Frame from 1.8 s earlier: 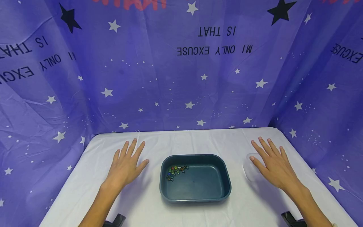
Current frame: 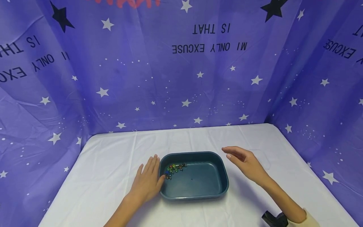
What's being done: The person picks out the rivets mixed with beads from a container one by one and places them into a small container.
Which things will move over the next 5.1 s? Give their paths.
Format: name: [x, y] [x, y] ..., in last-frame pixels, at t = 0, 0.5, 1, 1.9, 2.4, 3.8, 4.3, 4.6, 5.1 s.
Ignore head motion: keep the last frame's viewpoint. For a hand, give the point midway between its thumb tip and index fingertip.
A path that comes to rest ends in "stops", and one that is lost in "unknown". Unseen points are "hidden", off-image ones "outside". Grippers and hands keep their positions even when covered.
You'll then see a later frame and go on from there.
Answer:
small metal rivet: hidden hidden hidden hidden [181, 167] [186, 156] [200, 150] [213, 148] [237, 145]
right hand: [224, 153] [201, 158] [186, 166] [181, 169] [180, 170] [184, 158] [199, 152] [213, 150] [237, 147]

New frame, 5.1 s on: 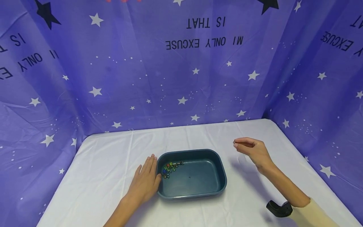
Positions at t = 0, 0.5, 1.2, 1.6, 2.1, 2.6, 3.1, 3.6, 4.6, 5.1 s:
small metal rivet: [234, 143] [249, 145] [252, 146] [254, 147] [255, 162] stops
right hand: [234, 144] [249, 146] [252, 148] [253, 148] [254, 149] [233, 151] [206, 156] [190, 163] [181, 165] [180, 165]

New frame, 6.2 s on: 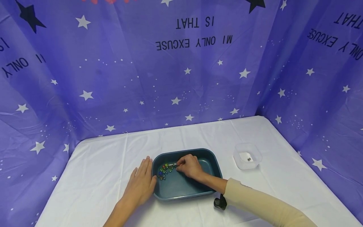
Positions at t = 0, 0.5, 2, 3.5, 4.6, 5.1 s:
small metal rivet: [176, 165] [177, 163] [201, 141] [247, 145] [242, 158] [242, 158]
right hand: [175, 168] [176, 164] [200, 143] [248, 146] [250, 147] [227, 148]

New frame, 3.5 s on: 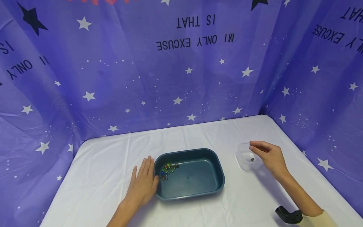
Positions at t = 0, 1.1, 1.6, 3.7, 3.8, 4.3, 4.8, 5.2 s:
small metal rivet: [250, 145] [245, 159] stops
right hand: [251, 146] [253, 147] [229, 148] [176, 165] [176, 165] [177, 167] stops

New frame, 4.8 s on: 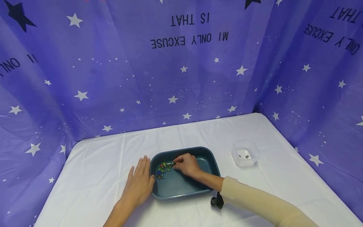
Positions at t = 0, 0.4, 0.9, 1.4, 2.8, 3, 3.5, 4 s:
small metal rivet: [174, 164] [173, 165] [173, 164] [171, 160] [199, 139] [208, 139] [230, 139] [243, 142]
right hand: [172, 166] [172, 167] [171, 166] [171, 161] [198, 140] [208, 140] [231, 140] [244, 143]

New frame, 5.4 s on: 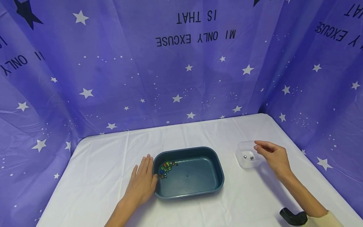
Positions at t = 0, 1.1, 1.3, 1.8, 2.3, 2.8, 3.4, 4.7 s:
right hand: [255, 146] [210, 150] [199, 152] [184, 158] [177, 162] [175, 163] [174, 165] [175, 166]

